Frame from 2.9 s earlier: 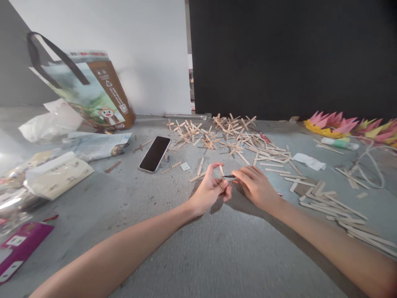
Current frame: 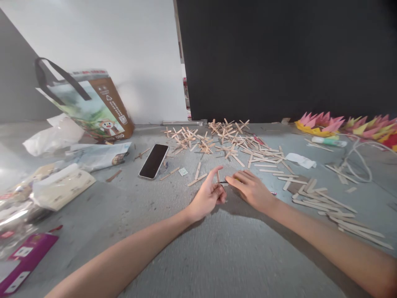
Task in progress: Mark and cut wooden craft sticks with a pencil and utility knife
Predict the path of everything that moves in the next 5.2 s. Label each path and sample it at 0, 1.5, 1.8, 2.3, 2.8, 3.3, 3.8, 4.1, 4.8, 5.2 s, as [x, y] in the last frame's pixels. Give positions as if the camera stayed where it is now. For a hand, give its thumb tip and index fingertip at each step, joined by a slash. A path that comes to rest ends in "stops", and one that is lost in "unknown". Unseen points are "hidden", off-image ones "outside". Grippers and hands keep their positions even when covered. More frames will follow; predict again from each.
yellow and black utility knife: [225, 183] [236, 186] [238, 187] [241, 188] [247, 193] [238, 181] [227, 184] stops
wooden craft stick: [218, 178] [221, 187] [226, 186] [223, 187] [227, 188] [214, 169] [216, 169] [218, 171] [222, 173] [220, 173]
left hand: [227, 187]/[223, 169] [233, 199]/[228, 180] [232, 197]/[229, 181] [224, 185]/[221, 189] [229, 193]/[227, 201] [213, 171]/[210, 188] [215, 172]/[210, 187] [214, 173]/[210, 189] [218, 176]/[215, 192] [218, 182]/[216, 192]
right hand: [237, 185]/[226, 183] [227, 191]/[235, 196] [230, 190]/[234, 195] [237, 185]/[229, 186] [238, 188]/[230, 187] [233, 189]/[230, 170] [232, 193]/[224, 174] stops

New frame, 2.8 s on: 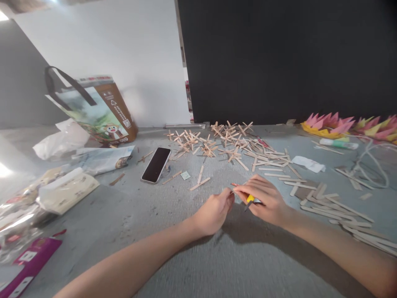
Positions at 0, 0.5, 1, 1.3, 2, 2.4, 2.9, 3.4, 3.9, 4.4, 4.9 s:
yellow and black utility knife: [252, 199] [242, 187] [231, 190] stops
wooden craft stick: [231, 193] [217, 174] [219, 174] [221, 175] [225, 178] [223, 177] stops
left hand: [233, 199]/[230, 207] [216, 176]/[213, 193] [218, 177]/[213, 192] [217, 178]/[213, 194] [222, 181]/[219, 197] [221, 186]/[219, 197] [219, 188]/[216, 196] [219, 190]/[217, 197] [219, 189]/[217, 196] [218, 194]/[217, 199] [215, 196]/[220, 200]
right hand: [242, 194]/[234, 193] [237, 195]/[233, 174] [236, 199]/[228, 179] [237, 199]/[228, 181] [238, 198]/[228, 180] [238, 199]/[227, 182] [238, 199]/[227, 183] [238, 199]/[227, 183] [239, 199]/[227, 183] [237, 200]/[224, 186] [235, 198]/[223, 187]

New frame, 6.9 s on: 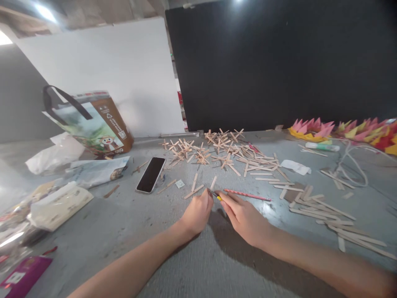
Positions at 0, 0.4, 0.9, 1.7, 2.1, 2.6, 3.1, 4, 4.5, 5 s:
left hand: [208, 198]/[212, 205] [209, 197]/[209, 204] [208, 191]/[207, 202] [210, 194]/[208, 202] [211, 195]/[209, 203] [211, 195]/[208, 203] [210, 198]/[212, 203] [206, 186]/[205, 199] [210, 190]/[207, 204] [212, 194]/[210, 203]
right hand: [223, 204]/[214, 193] [223, 210]/[212, 193] [224, 200]/[226, 217] [224, 199]/[229, 213] [224, 198]/[231, 213] [224, 199]/[233, 213] [224, 199]/[235, 215] [229, 203]/[218, 191] [228, 207]/[216, 192] [229, 203]/[216, 196]

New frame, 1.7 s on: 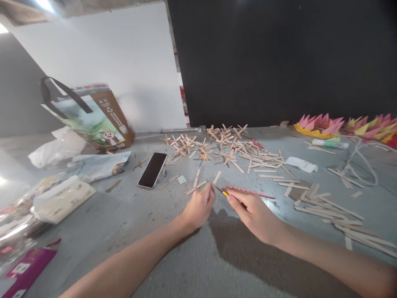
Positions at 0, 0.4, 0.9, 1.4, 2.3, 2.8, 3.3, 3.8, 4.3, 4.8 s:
left hand: [212, 190]/[211, 199] [213, 192]/[211, 200] [213, 191]/[210, 200] [213, 194]/[214, 199] [208, 182]/[208, 196] [212, 187]/[210, 200] [214, 190]/[212, 200] [214, 189]/[211, 200] [215, 194]/[213, 201] [215, 195]/[214, 202]
right hand: [227, 196]/[232, 210] [228, 195]/[234, 210] [228, 196]/[237, 210] [227, 196]/[238, 212] [232, 200]/[221, 187] [231, 204]/[219, 188] [232, 200]/[219, 193] stops

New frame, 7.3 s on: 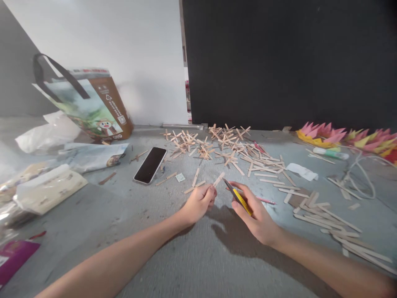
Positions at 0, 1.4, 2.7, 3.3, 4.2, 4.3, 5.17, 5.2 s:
yellow and black utility knife: [239, 198] [238, 205] [239, 207] [239, 207] [236, 207] stops
right hand: [234, 200]/[228, 187] [233, 199]/[223, 195] [234, 201]/[222, 193] [233, 200]/[221, 194] [230, 199]/[219, 193] [230, 199]/[219, 194] [230, 200]/[223, 203] [231, 200]/[223, 202]

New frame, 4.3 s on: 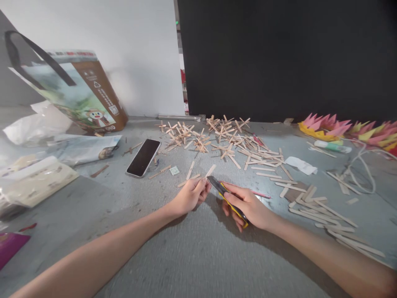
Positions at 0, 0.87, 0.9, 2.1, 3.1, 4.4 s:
yellow and black utility knife: [228, 201] [228, 200] [229, 200] [238, 187] [242, 184] [237, 188]
wooden craft stick: [209, 173] [209, 173] [209, 173] [214, 179] [216, 181] [215, 190]
left hand: [209, 177]/[206, 192] [210, 178]/[205, 193] [210, 178]/[205, 192] [211, 178]/[209, 183] [214, 183]/[209, 188] [216, 190]/[213, 196]
right hand: [223, 194]/[213, 188] [223, 194]/[216, 197] [224, 194]/[216, 196] [232, 182]/[226, 182] [231, 183]/[232, 187] [225, 190]/[226, 192]

